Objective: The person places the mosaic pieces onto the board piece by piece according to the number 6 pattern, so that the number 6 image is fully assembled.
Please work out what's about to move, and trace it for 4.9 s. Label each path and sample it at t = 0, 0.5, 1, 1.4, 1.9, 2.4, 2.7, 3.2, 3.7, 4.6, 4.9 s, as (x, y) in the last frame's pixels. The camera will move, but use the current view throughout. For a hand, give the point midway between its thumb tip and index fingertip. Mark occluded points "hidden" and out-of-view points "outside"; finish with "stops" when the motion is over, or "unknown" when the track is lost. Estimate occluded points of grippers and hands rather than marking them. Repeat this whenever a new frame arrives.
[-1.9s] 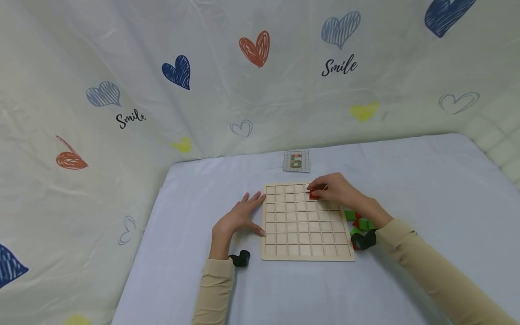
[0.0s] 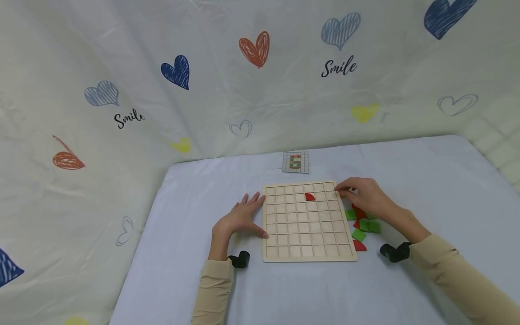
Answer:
orange square tile: hidden (344, 193) (344, 192) (343, 192) (343, 191) (334, 191) (329, 191) (317, 191) (309, 193) (300, 196) (300, 196)
right hand: (346, 193) (352, 192) (351, 194) (347, 194) (347, 192) (343, 192) (337, 192) (326, 192) (317, 194) (306, 198) (307, 198)

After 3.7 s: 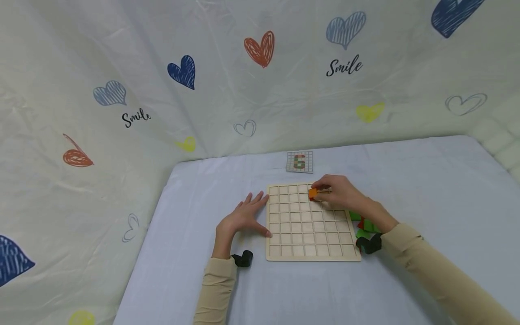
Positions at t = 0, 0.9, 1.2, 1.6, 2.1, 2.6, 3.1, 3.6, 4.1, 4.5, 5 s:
red quarter-circle tile: (361, 207) (361, 207) (361, 207) (361, 207) (361, 207) (361, 207) (361, 207) (361, 205) (359, 203) (350, 201) (336, 197)
right hand: (321, 194) (310, 197) (311, 197) (314, 197) (335, 193) (358, 197) (368, 204) (369, 206) (365, 203) (359, 202) (345, 199)

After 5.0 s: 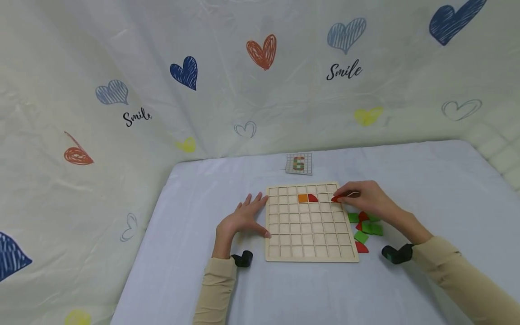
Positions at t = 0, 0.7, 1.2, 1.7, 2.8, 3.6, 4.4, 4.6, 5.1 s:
red quarter-circle tile: (336, 199) (317, 197) (300, 198) (293, 199) stops
right hand: (344, 201) (323, 198) (307, 197) (298, 197) (302, 196) (329, 205) (357, 215) (359, 219) (355, 213)

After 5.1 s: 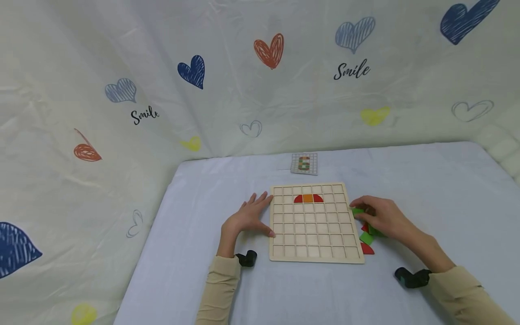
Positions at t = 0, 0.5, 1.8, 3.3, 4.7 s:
green square tile: (357, 212) (354, 210) (326, 205) (298, 207) (298, 208)
right hand: (360, 214) (361, 210) (335, 206) (307, 209) (336, 212)

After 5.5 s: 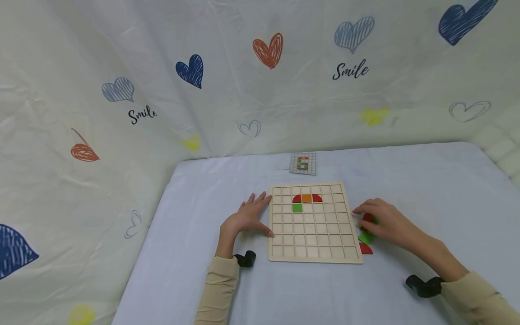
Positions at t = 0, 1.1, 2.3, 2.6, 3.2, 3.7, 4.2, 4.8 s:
orange square tile: (374, 207) (374, 207) (375, 208) (376, 207) (368, 205) (353, 204) (338, 206) (325, 207)
right hand: (364, 220) (382, 220) (381, 211) (380, 211) (372, 210) (358, 208) (344, 209) (331, 209)

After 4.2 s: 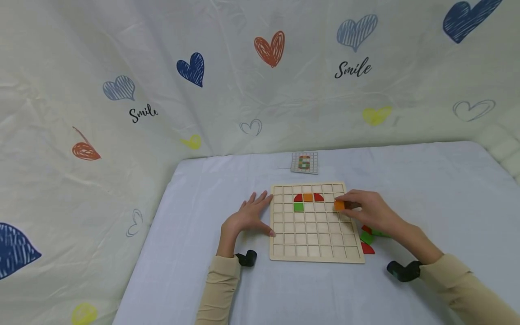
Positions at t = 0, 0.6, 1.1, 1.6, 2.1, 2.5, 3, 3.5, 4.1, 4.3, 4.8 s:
orange square tile: (340, 206) (326, 207) (315, 208) (305, 214) (299, 217) stops
right hand: (346, 209) (332, 209) (321, 210) (311, 217) (305, 219) (305, 220) (316, 219) (340, 217) (360, 218) (366, 220) (375, 222)

